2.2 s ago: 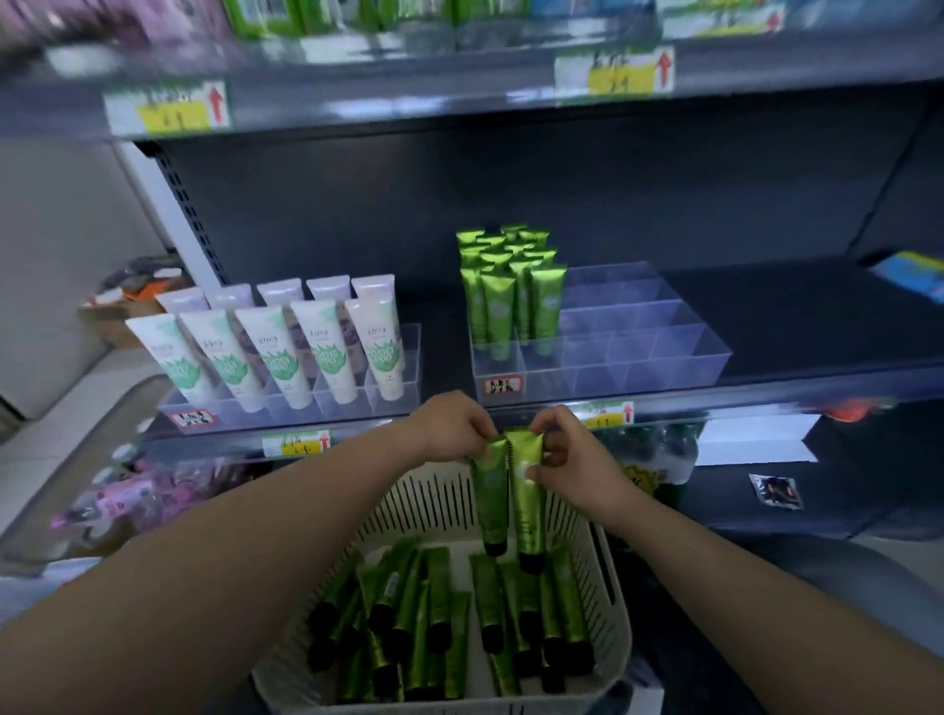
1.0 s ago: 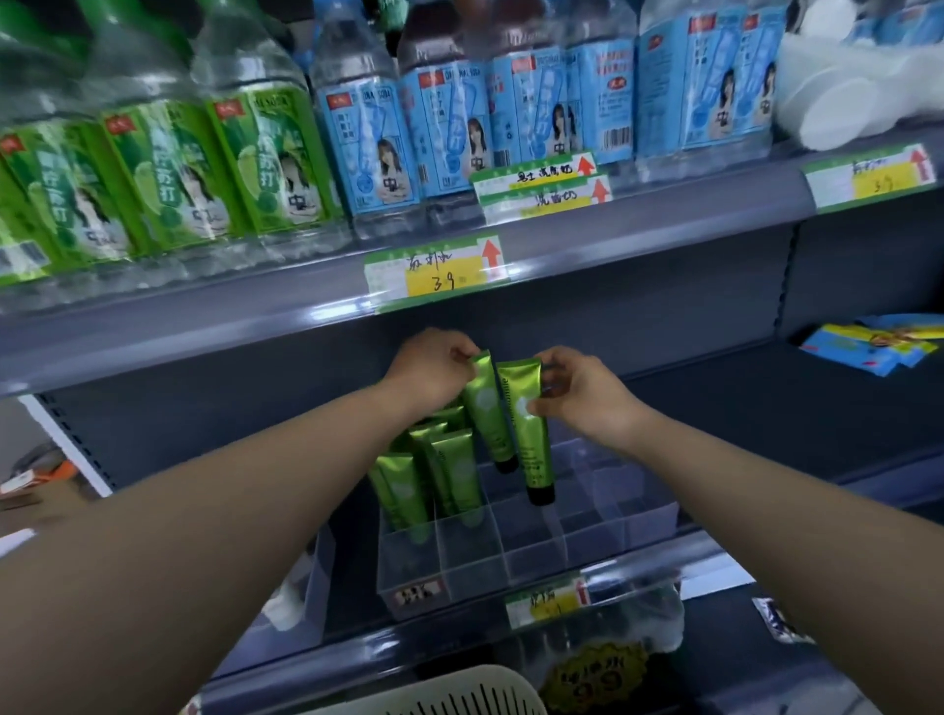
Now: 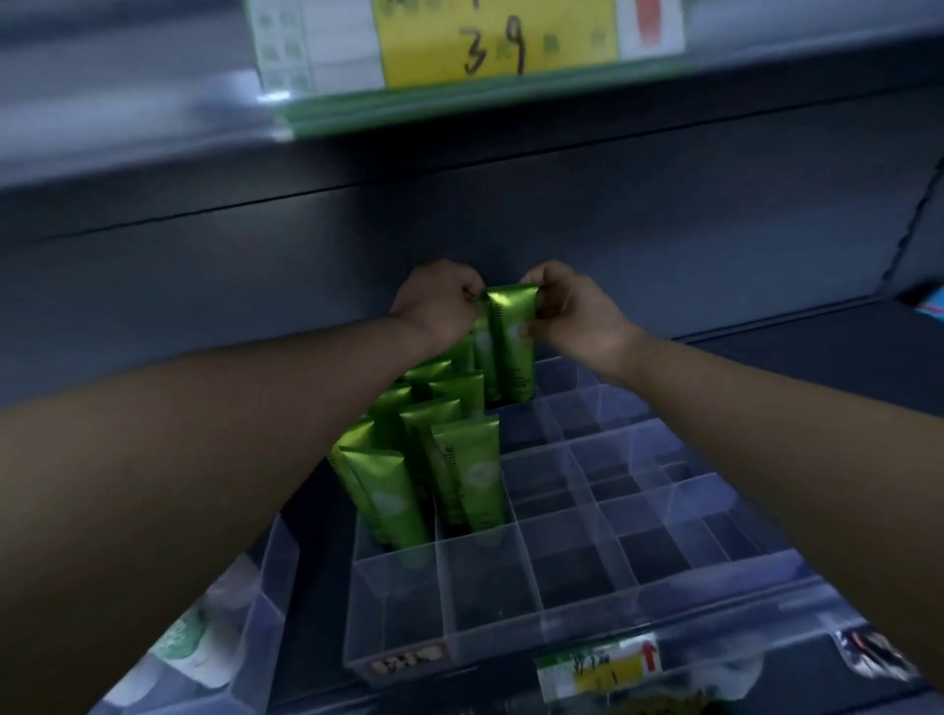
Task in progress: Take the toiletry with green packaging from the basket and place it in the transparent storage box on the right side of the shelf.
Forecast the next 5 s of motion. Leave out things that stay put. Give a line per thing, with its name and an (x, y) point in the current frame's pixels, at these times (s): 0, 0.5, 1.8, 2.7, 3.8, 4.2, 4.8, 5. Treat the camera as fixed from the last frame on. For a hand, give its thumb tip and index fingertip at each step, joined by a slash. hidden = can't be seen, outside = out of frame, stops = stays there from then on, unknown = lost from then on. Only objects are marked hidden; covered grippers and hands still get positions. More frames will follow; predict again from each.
green tube with black cap: (515, 343) (515, 365) hidden (518, 368) stops
left hand: (477, 305)/(485, 301) (470, 313)/(491, 317) (470, 405)/(469, 313) outside outside outside outside outside
right hand: (520, 334)/(521, 299) (525, 354)/(516, 328) (495, 390)/(501, 312) outside outside outside outside outside

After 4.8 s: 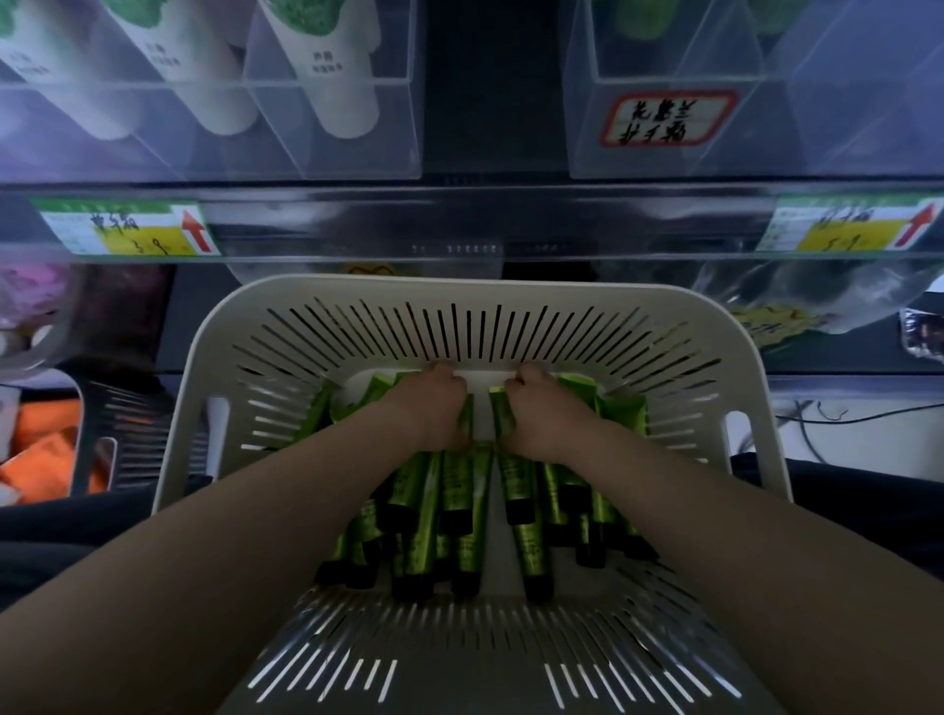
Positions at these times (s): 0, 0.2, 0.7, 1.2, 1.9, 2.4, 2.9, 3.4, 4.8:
green tube with black cap: (457, 479) (457, 479) (458, 487) (458, 480) (465, 516) (656, 675) hidden hidden outside
green tube with black cap: (513, 467) (513, 467) (527, 482) (528, 476) (539, 496) (695, 497) outside hidden outside
left hand: (479, 443)/(462, 389) (474, 461)/(461, 391) (479, 462)/(465, 401) (476, 437)/(471, 401) (478, 412)/(485, 402) (570, 342)/(583, 313) outside unknown
right hand: (488, 444)/(499, 387) (488, 458)/(500, 398) (493, 460)/(500, 392) (509, 416)/(501, 393) (532, 421)/(532, 394) (700, 368)/(692, 325) outside unknown

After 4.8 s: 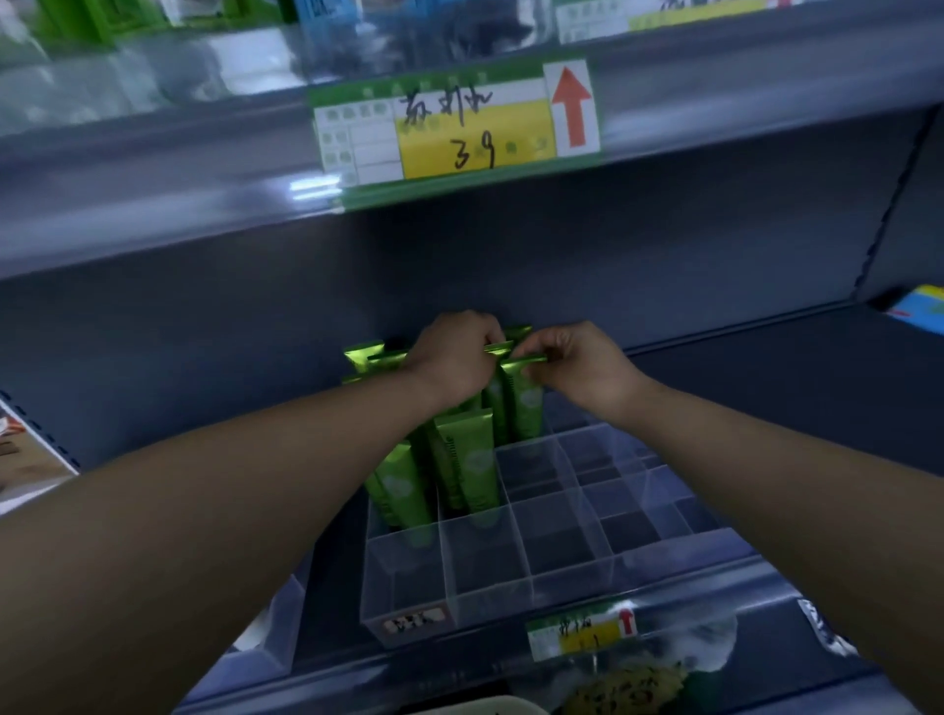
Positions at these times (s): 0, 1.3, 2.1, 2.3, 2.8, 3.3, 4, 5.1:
green tube with black cap: (524, 398) hidden (513, 421) stops
left hand: (483, 353)/(502, 341) (421, 470)/(412, 361) outside outside outside outside outside outside
right hand: (529, 372)/(511, 359) (435, 463)/(463, 358) outside outside outside outside outside outside

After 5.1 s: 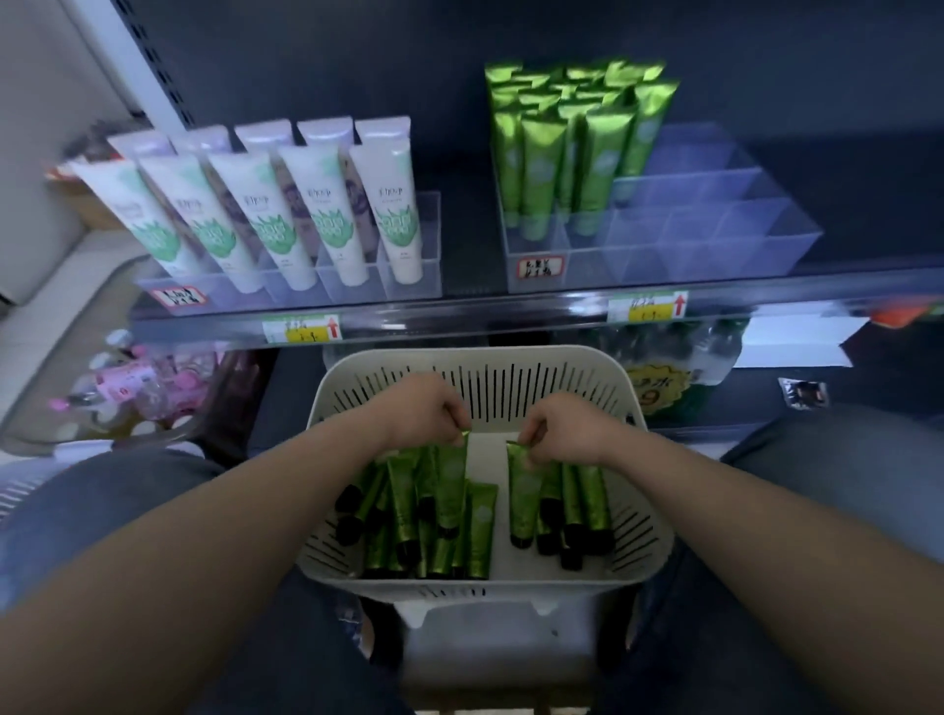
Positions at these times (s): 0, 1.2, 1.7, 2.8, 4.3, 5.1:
green tube with black cap: (450, 484) (747, 82) (684, 94) (639, 157) (631, 150) (631, 150)
green tube with black cap: (522, 494) (797, 106) (731, 90) (676, 143) (665, 158) (665, 158)
left hand: (463, 438)/(468, 428) outside/(760, 1) (687, 22)/(703, 25) (650, 85)/(658, 79) (495, 304)/(488, 192) (428, 472)/(419, 419)
right hand: (521, 460)/(512, 442) (787, 68)/(793, 54) (732, 52)/(725, 46) (692, 101)/(670, 94) (525, 311)/(555, 202) (487, 483)/(494, 407)

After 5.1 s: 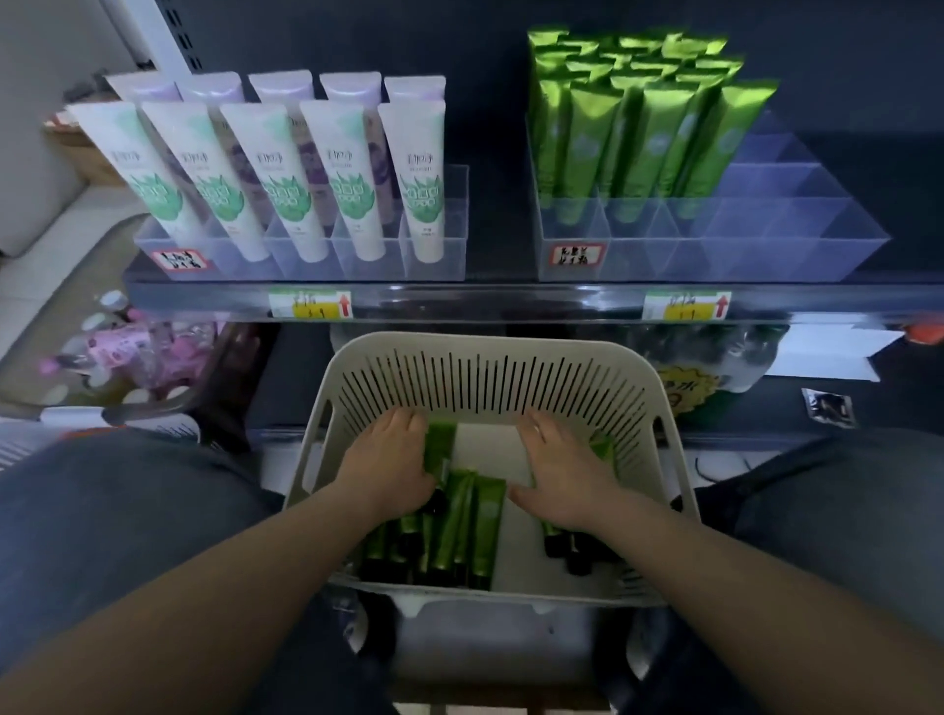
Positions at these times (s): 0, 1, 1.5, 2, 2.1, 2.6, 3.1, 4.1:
green tube with black cap: (438, 457) (440, 507) (433, 499) (452, 477) (456, 472) (521, 417) (658, 320) (830, 50)
green tube with black cap: (450, 523) (450, 523) (454, 513) (488, 503) (502, 497) (585, 452) (755, 370) (902, 71)
left hand: (437, 470)/(429, 413) (445, 450)/(441, 421) (443, 444)/(441, 431) (457, 444)/(461, 435) (463, 436)/(466, 430) (526, 383)/(536, 366) (669, 281)/(685, 267) outside
right hand: (499, 486)/(510, 406) (460, 487)/(464, 491) (465, 489)/(470, 484) (497, 478)/(495, 464) (508, 471)/(504, 458) (580, 405)/(576, 393) (740, 310)/(744, 297) (903, 43)/(905, 26)

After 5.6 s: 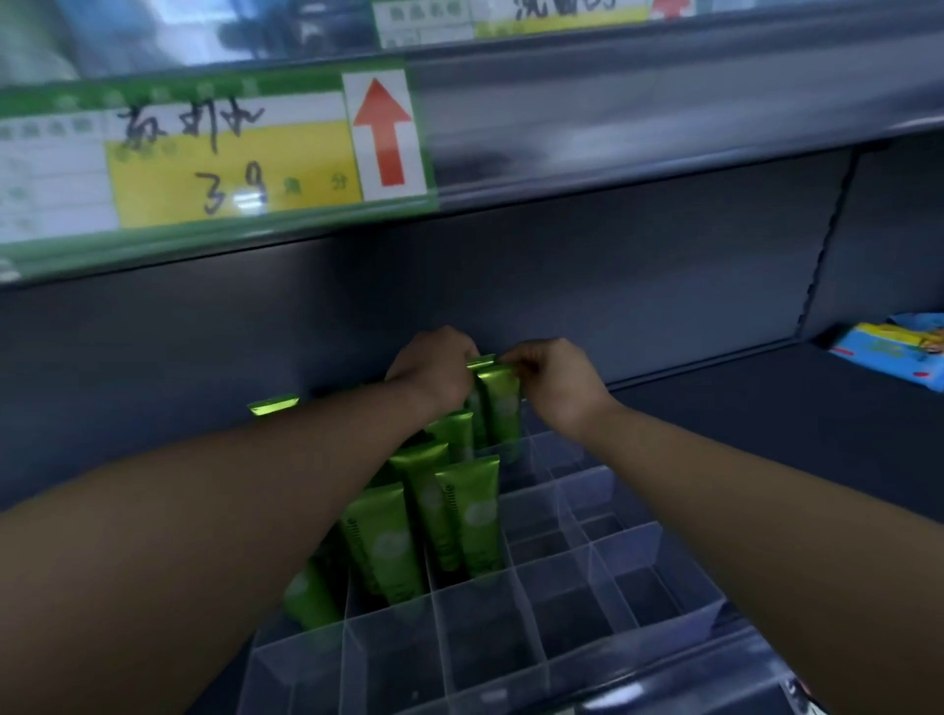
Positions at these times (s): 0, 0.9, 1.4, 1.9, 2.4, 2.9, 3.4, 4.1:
green tube with black cap: (478, 391) (463, 363) (463, 363) (463, 363) (463, 363) hidden hidden hidden
green tube with black cap: (501, 405) (497, 395) (494, 388) (494, 388) (494, 388) hidden hidden hidden
left hand: (458, 373)/(479, 367) (440, 428)/(453, 347) (322, 654)/(330, 475) outside outside outside outside outside
right hand: (521, 373)/(496, 365) (473, 437)/(480, 351) (370, 627)/(402, 452) outside outside outside outside outside

